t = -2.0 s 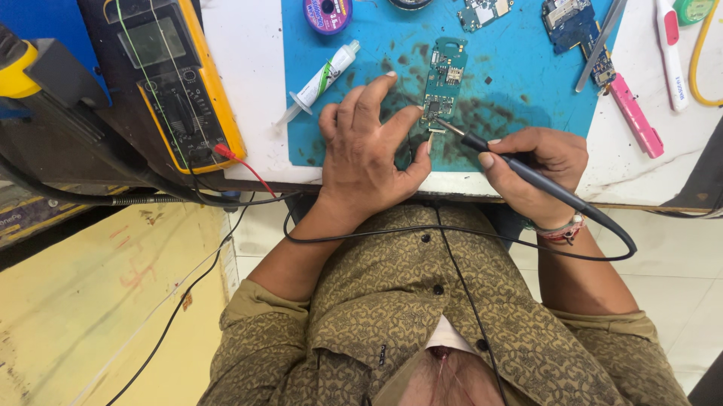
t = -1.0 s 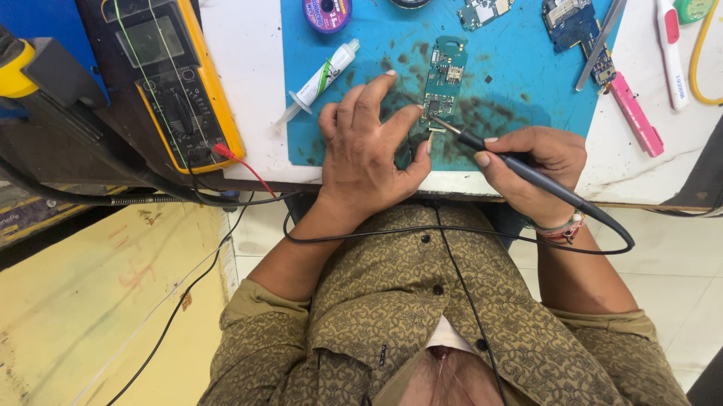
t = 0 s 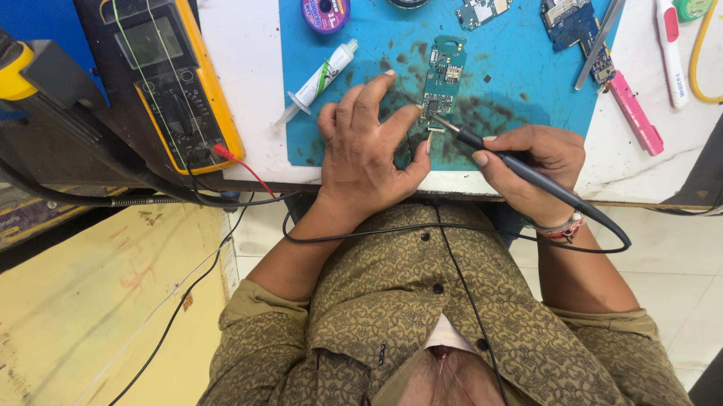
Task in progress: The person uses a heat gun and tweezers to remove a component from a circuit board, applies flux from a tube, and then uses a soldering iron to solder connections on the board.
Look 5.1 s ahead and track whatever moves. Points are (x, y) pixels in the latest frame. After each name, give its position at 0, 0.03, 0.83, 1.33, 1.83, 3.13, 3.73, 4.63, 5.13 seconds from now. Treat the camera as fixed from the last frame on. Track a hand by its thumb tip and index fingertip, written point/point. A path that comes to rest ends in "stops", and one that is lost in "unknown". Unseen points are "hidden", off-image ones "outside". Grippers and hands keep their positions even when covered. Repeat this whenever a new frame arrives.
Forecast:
black soldering iron: (515, 165) (515, 166) (520, 165) (520, 165) (519, 167) (519, 166) (519, 167) (531, 166) (561, 176)
right hand: (481, 154)/(493, 145) (481, 154)/(493, 145) (485, 151)/(497, 145) (486, 152)/(498, 146) (485, 153)/(496, 147) (486, 154)/(496, 148) (486, 154)/(498, 148) (506, 148)/(515, 142) (548, 149)/(554, 151)

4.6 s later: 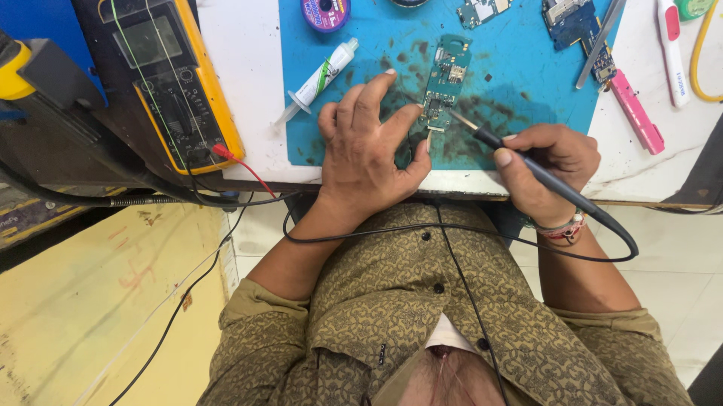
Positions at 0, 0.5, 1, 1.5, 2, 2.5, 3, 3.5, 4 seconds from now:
black soldering iron: (531, 165) (561, 174) (509, 211) (585, 200) (541, 216) (527, 201) (503, 170) (510, 161) (511, 160)
long green circuit board: (445, 82) (446, 81) (436, 81) (438, 85) (440, 91) (440, 100) (444, 118) stops
white flux syringe with green label: (321, 77) (321, 77) (321, 77) (321, 77) (321, 77) (321, 77) (321, 77) (349, 105) (384, 126)
left hand: (424, 146)/(416, 109) (427, 146)/(411, 109) (433, 143)/(408, 105) (416, 141)/(398, 102) (413, 135)/(395, 93) (403, 128)/(394, 87) (398, 122)/(383, 83) (347, 122)/(333, 98) (380, 137)/(379, 113)
right hand: (506, 147)/(516, 140) (548, 147)/(554, 149) (503, 199)/(494, 183) (570, 166)/(560, 169) (517, 195)/(524, 187) (507, 177)/(518, 167) (476, 147)/(491, 138) (487, 139)/(501, 130) (488, 138)/(500, 128)

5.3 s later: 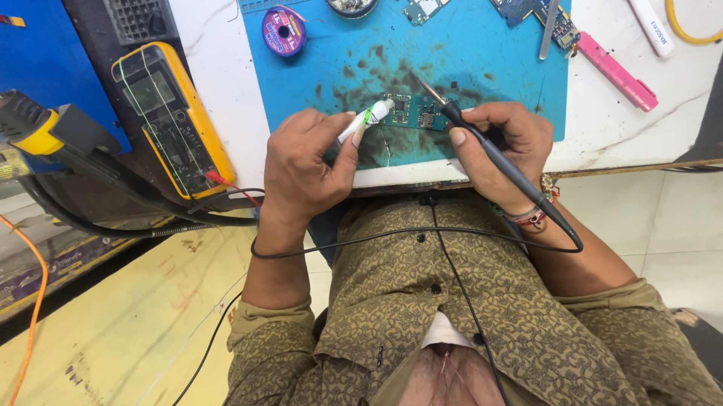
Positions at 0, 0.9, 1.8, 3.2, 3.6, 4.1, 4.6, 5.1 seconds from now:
black soldering iron: (488, 145) (490, 146) (478, 147) (460, 151) stops
long green circuit board: (415, 112) (402, 102) (402, 102) (414, 111) stops
white flux syringe with green label: (358, 126) (359, 116) (263, 86) stops
left hand: (355, 137)/(351, 116) (367, 123)/(346, 131) (375, 131)/(350, 103) (378, 133)/(364, 114) stops
right hand: (460, 128)/(472, 114) (462, 128)/(472, 115) (447, 130)/(456, 117) (428, 138)/(437, 126) stops

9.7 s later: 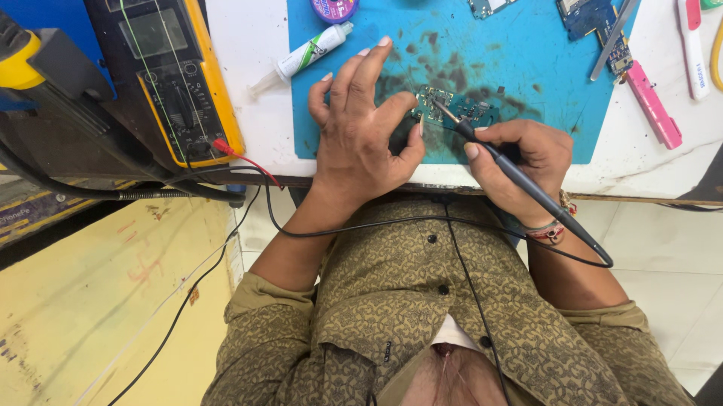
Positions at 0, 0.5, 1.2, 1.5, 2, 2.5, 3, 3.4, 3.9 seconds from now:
black soldering iron: (504, 164) (502, 163) (519, 159) (513, 145) (522, 159) (541, 149) (523, 163) (518, 167) (516, 169)
long green circuit board: (455, 109) (455, 109) (454, 112) (454, 110) (441, 116) (434, 116) stops
left hand: (418, 128)/(409, 108) (418, 128)/(409, 108) (417, 129)/(409, 109) (417, 129)/(405, 98) (417, 88)/(430, 76) (447, 146)/(411, 104) (431, 140)/(419, 107) stops
right hand: (472, 142)/(483, 133) (472, 142)/(483, 132) (489, 137)/(497, 120) (480, 127)/(502, 98) (492, 149)/(517, 107) (517, 127)/(534, 110) (492, 140)/(505, 133) (487, 143)/(498, 136) (485, 142)/(497, 135)

